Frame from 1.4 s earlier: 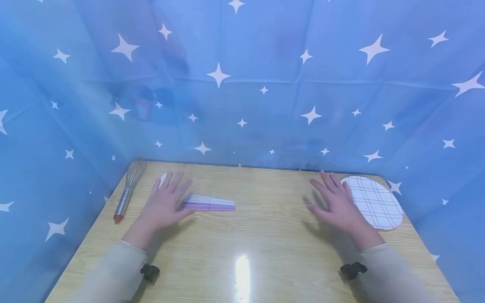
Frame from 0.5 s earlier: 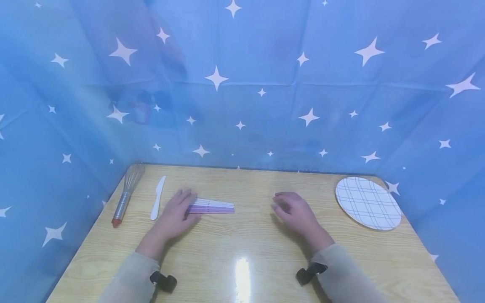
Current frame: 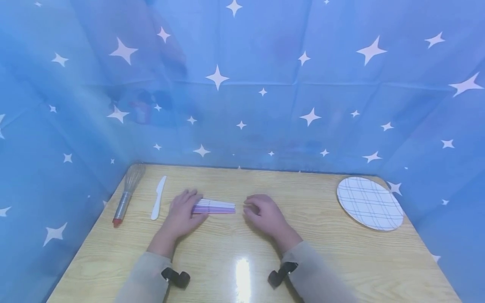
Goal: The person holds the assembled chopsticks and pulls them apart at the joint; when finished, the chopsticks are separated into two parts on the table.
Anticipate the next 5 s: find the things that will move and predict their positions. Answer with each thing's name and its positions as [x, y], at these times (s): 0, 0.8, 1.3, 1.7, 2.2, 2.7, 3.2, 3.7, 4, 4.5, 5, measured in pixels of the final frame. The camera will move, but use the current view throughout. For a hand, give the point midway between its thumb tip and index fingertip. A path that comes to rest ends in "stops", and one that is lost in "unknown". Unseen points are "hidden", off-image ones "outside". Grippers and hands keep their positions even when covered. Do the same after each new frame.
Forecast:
white chopstick tip half: [222, 202] [222, 202] [222, 202] [222, 202] [225, 202] [230, 202] [230, 203] [230, 202] [230, 202] [231, 200] [233, 203]
left hand: [210, 204] [209, 206] [210, 206] [211, 206] [212, 203] [212, 202] [204, 196] [205, 200] [205, 201] [207, 201] [209, 203]
right hand: [251, 207] [235, 211] [234, 211] [234, 210] [238, 203] [242, 202] [244, 202] [243, 202] [238, 204] [243, 201] [242, 205]

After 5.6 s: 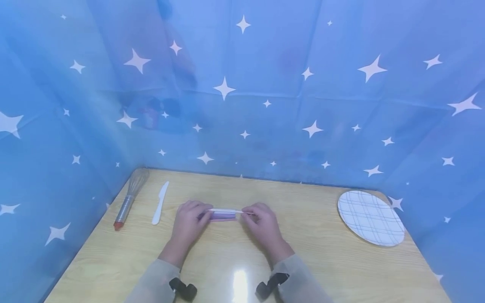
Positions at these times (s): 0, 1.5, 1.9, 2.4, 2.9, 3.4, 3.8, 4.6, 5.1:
white chopstick handle half: [213, 210] [259, 207] [259, 207] [259, 207] [258, 205] stops
white chopstick tip half: [241, 212] [287, 210] [287, 210] [288, 210] [293, 207] stops
left hand: [219, 210] [264, 207] [264, 207] [264, 207] [261, 205] [259, 205] [258, 206] [256, 203] [255, 201]
right hand: [248, 213] [296, 212] [297, 211] [297, 211] [302, 209] [301, 210] [301, 211] [302, 208] [304, 206]

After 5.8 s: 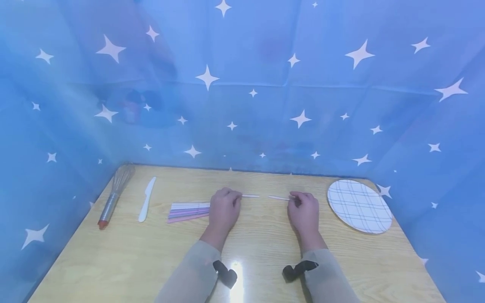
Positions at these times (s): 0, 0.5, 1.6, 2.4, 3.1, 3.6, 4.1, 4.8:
left hand: [247, 196] [248, 198] [222, 207] [205, 207] [199, 205] [200, 206] [200, 206] [196, 202]
right hand: [298, 197] [291, 199] [263, 208] [228, 208] [218, 207] [218, 209] [218, 210] [223, 205]

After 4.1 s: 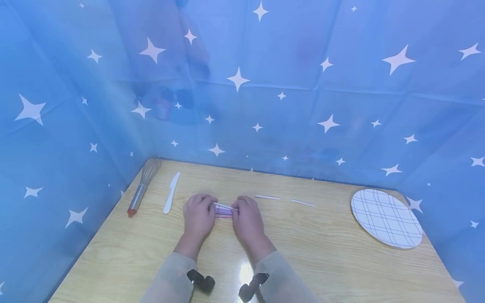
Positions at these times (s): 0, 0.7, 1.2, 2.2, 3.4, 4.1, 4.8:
white chopstick handle half: [214, 204] [213, 200] [213, 198] [225, 203] [266, 209] [281, 212] [281, 215]
white chopstick tip half: [233, 209] [238, 203] [241, 201] [253, 205] [291, 212] [306, 214] [303, 217]
left hand: [221, 204] [218, 199] [217, 193] [229, 200] [265, 206] [278, 208] [278, 211]
right hand: [239, 209] [244, 204] [247, 202] [259, 204] [298, 212] [310, 214] [304, 216]

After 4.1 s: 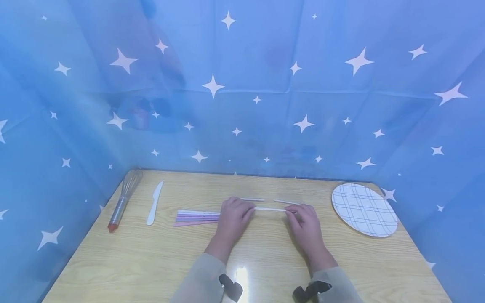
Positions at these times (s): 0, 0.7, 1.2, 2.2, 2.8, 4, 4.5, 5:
white chopstick handle half: [257, 209] [255, 211] [254, 212] [247, 208] [249, 211] [254, 202] stops

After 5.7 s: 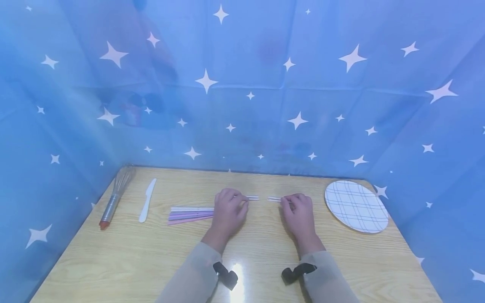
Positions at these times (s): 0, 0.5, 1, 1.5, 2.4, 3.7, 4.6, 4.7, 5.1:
white assembled chopstick: [198, 209] [198, 209] [198, 209] [198, 209] [199, 210] [203, 209] [207, 204] stops
left hand: [253, 202] [252, 206] [235, 205] [215, 202] [199, 203] [200, 208] [200, 204] stops
right hand: [289, 200] [283, 202] [272, 205] [250, 209] [226, 207] stops

